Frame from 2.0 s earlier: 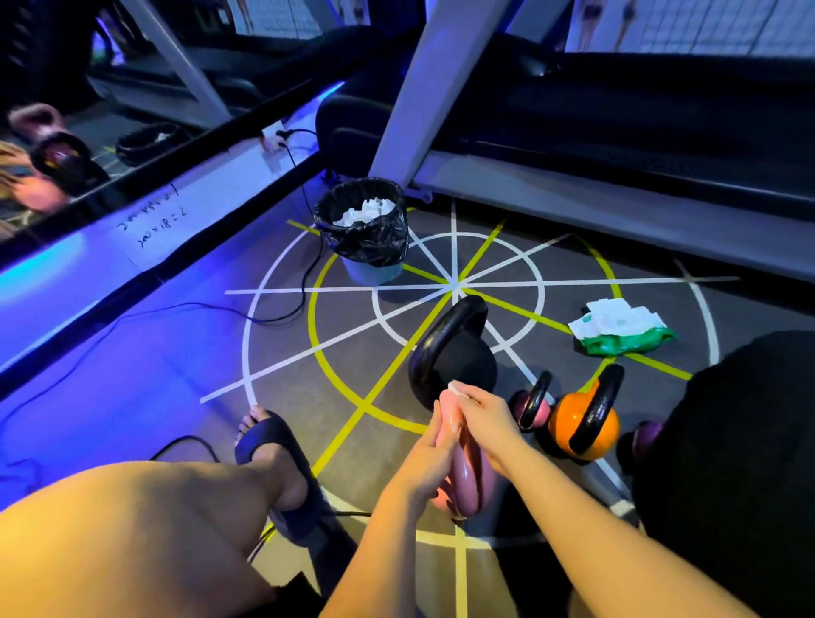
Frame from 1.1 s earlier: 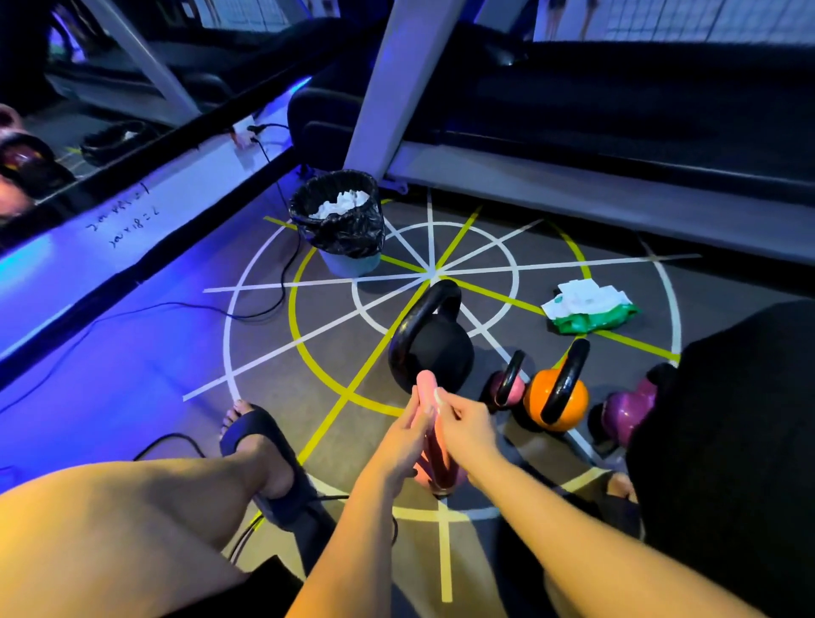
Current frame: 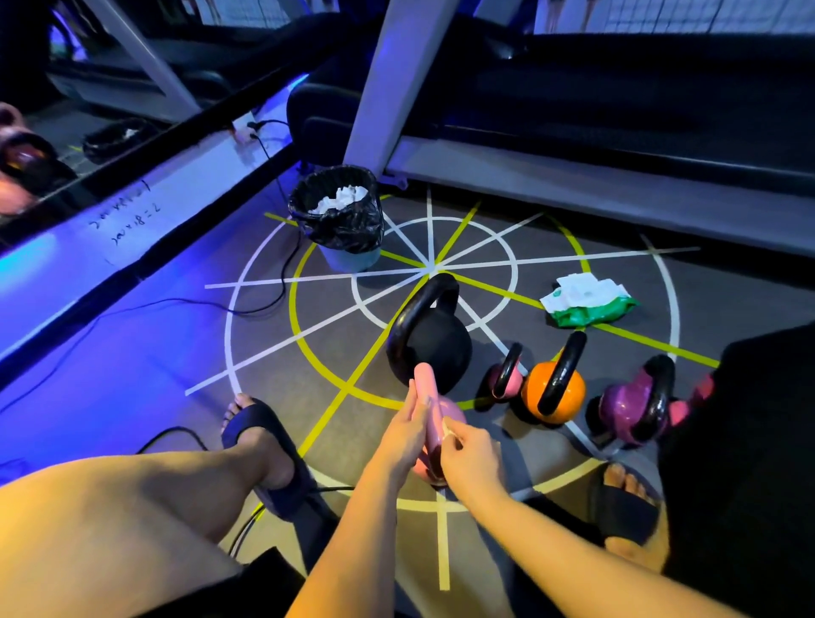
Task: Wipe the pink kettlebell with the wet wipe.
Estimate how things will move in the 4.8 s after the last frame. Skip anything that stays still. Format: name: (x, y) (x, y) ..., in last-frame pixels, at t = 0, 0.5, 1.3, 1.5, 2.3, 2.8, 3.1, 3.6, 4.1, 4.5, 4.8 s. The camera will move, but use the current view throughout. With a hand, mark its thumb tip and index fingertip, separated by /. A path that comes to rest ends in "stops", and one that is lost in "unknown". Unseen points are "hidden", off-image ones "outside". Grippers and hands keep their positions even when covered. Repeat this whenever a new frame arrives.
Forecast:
pink kettlebell: (437, 433) (438, 431) (440, 430) (442, 438) (444, 445) (441, 447) (432, 443) stops
crumpled white wet wipe: (444, 431) (451, 448) (458, 459) (478, 444) (486, 396) (458, 401) (453, 385) (446, 378) (444, 394) (447, 395) (447, 385)
left hand: (428, 388)/(413, 373) (430, 387)/(416, 373) (424, 395)/(411, 360) (425, 413)/(458, 403) (450, 380)/(435, 413) (439, 392)/(440, 404) (437, 386)/(435, 381) (438, 384)/(443, 376) (441, 385)/(443, 381) (444, 391)/(433, 406) (442, 400)/(444, 422)
right hand: (452, 438)/(439, 444) (453, 455)/(439, 450) (456, 470)/(447, 459) (485, 447)/(476, 449) (493, 391)/(493, 383) (460, 406)/(454, 398) (449, 393)/(448, 380) (454, 389)/(456, 373) (445, 412)/(441, 388) (449, 411)/(436, 404) (449, 407)/(439, 379)

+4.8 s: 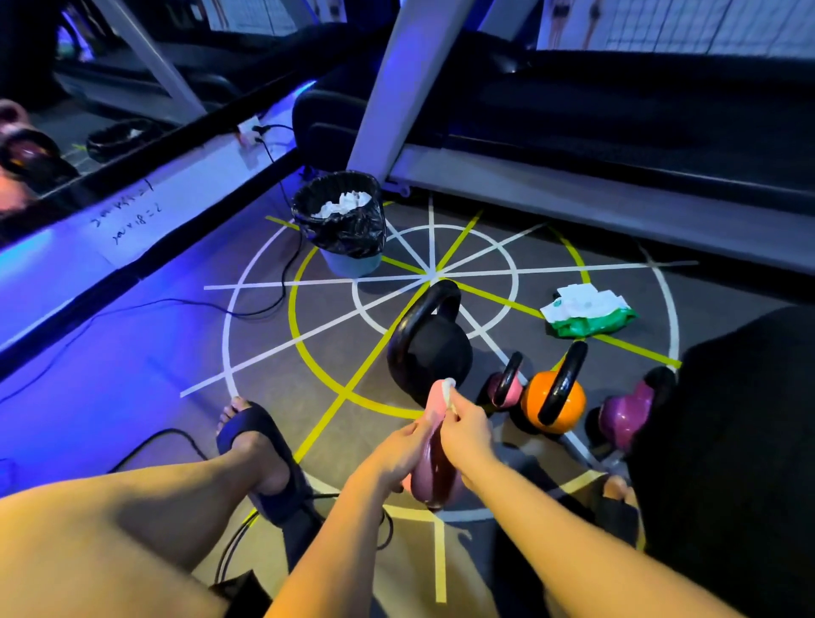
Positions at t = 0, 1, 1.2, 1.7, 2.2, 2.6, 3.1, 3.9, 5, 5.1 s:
pink kettlebell: (434, 456) (430, 456) (440, 448) (439, 448) (440, 450) (439, 449) (440, 450) (359, 445) (367, 300) (367, 300)
crumpled white wet wipe: (448, 391) (443, 432) (439, 466) (440, 469) (434, 497) (436, 507) (444, 470) (410, 399) (439, 315) (438, 316)
left hand: (444, 406)/(445, 429) (436, 418)/(423, 450) (436, 418)/(425, 447) (438, 415)/(433, 432) (439, 415)/(434, 430) (436, 413)/(434, 426) (446, 424)/(434, 432) (307, 405)/(322, 435) (364, 270)/(347, 290) (366, 272)/(349, 291)
right hand: (450, 414)/(440, 385) (443, 442)/(440, 423) (435, 499)/(435, 461) (443, 492)/(426, 485) (447, 494)/(438, 502) (442, 502)/(437, 517) (438, 479)/(438, 490) (421, 387)/(420, 400) (444, 308)/(444, 311) (444, 310)/(443, 314)

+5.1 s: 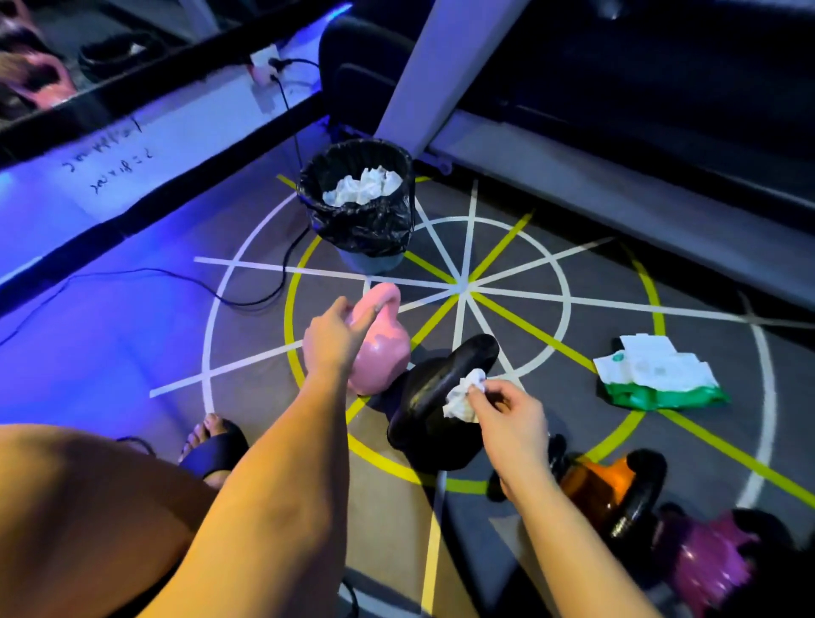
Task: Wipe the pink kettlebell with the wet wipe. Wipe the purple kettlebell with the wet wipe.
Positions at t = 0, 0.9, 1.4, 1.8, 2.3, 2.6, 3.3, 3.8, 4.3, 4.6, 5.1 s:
pink kettlebell: (372, 344) (384, 379) (384, 379) (384, 379) (384, 379) (384, 379) (384, 379) hidden hidden hidden hidden
crumpled white wet wipe: (463, 396) (749, 508) outside outside outside outside outside outside outside outside outside
purple kettlebell with black handle: (713, 561) (713, 561) (713, 561) (713, 561) (717, 582) (688, 595) outside outside outside outside outside
left hand: (376, 305)/(350, 323) (755, 422)/(762, 343) outside outside outside/(795, 603) (792, 535)/(716, 571) unknown
right hand: (473, 389)/(472, 395) (777, 517)/(799, 499) outside outside outside outside outside outside outside outside outside

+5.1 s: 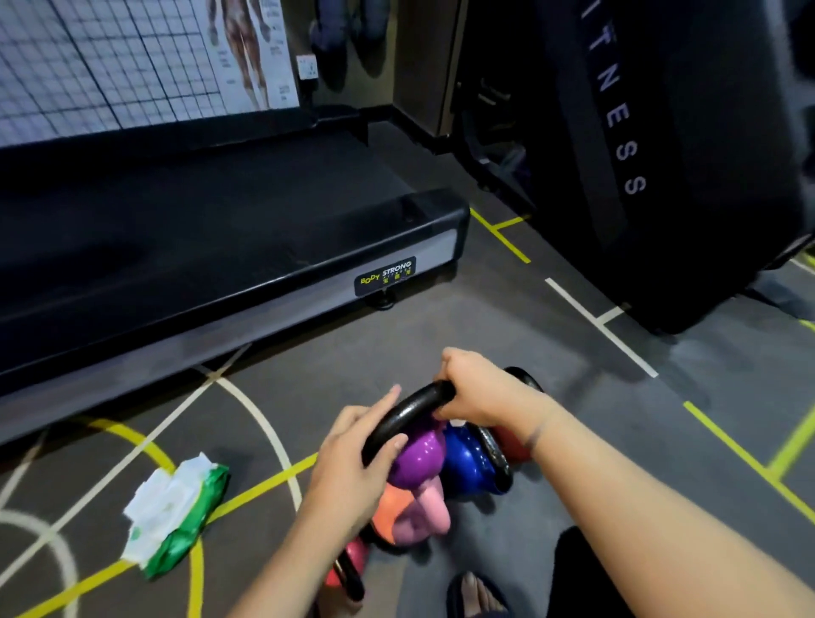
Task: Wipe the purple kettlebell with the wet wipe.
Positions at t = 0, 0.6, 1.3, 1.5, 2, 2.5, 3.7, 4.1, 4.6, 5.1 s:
crumpled white wet wipe: (489, 437) (514, 453) (459, 424) (456, 431) (459, 437) (471, 422) (417, 412) (403, 427) (417, 403) (382, 440)
purple kettlebell with black handle: (414, 441) (431, 484) (436, 469) (431, 467) (426, 479) (433, 490) (428, 483) (425, 478) (430, 484) (425, 498)
left hand: (400, 437)/(400, 391) (409, 453)/(408, 416) (406, 442)/(410, 407) (396, 443)/(400, 404) (394, 449)/(399, 412) (410, 450)/(412, 409) (400, 442)/(409, 399) (403, 440)/(395, 416) (411, 445)/(385, 375) (365, 467)/(386, 409)
right hand: (434, 417)/(446, 402) (519, 458)/(522, 449) (457, 433)/(447, 419) (446, 433)/(436, 418) (455, 435)/(447, 431) (468, 413)/(460, 432) (451, 420)/(410, 403) (440, 432)/(393, 430) (434, 407)/(415, 405) (404, 478)/(405, 412)

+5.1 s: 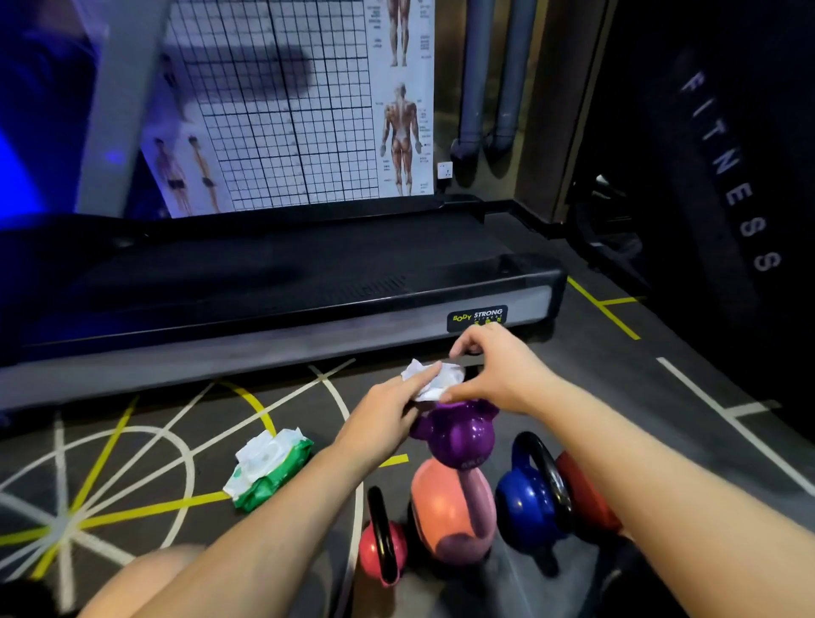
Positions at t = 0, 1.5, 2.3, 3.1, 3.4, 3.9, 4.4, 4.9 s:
crumpled white wet wipe: (433, 380) (448, 370) (412, 373) (407, 381) (411, 373) (421, 425) (420, 415) (423, 416)
left hand: (416, 406)/(441, 360) (442, 390)/(451, 365) (401, 372)/(413, 373) (411, 386)/(430, 385) (404, 388)/(423, 379) (420, 432)/(438, 412) (415, 426)/(433, 409) (419, 418)/(433, 419)
right hand: (443, 404)/(455, 359) (465, 403)/(478, 394) (474, 414)/(482, 397) (483, 416)/(492, 398) (482, 413)/(488, 399) (486, 412)/(494, 400) (494, 411)/(498, 386) (492, 411)/(483, 392)

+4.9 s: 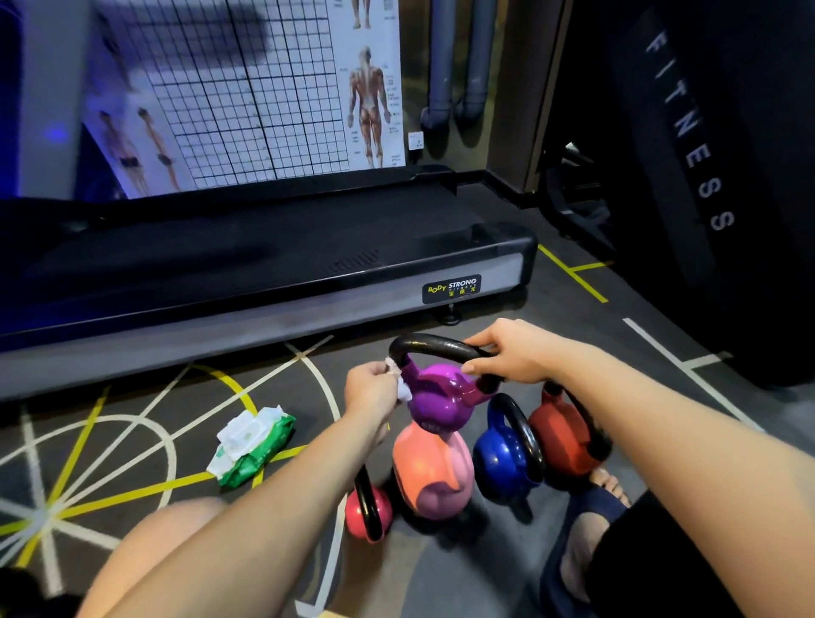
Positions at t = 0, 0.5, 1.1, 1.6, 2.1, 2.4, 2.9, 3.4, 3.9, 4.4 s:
crumpled white wet wipe: (399, 382) (432, 363) hidden hidden (460, 404) (461, 390) (454, 384) (436, 372) (425, 361) (411, 353)
left hand: (395, 385)/(408, 384) (423, 365)/(440, 357) (444, 397)/(450, 400) (438, 401)/(456, 401) (453, 399)/(464, 401) (457, 391)/(466, 387) (449, 381)/(456, 370) (430, 371)/(437, 364) (429, 370)/(424, 352) (413, 363)/(394, 345)
right hand: (462, 371)/(454, 355) (464, 369)/(465, 367) (440, 366)/(441, 368) (444, 365)/(445, 365) (445, 362)/(447, 364) (444, 363)/(446, 367) (445, 363)/(448, 367) (442, 361)/(440, 360) (444, 363)/(446, 364) (446, 364)/(455, 369)

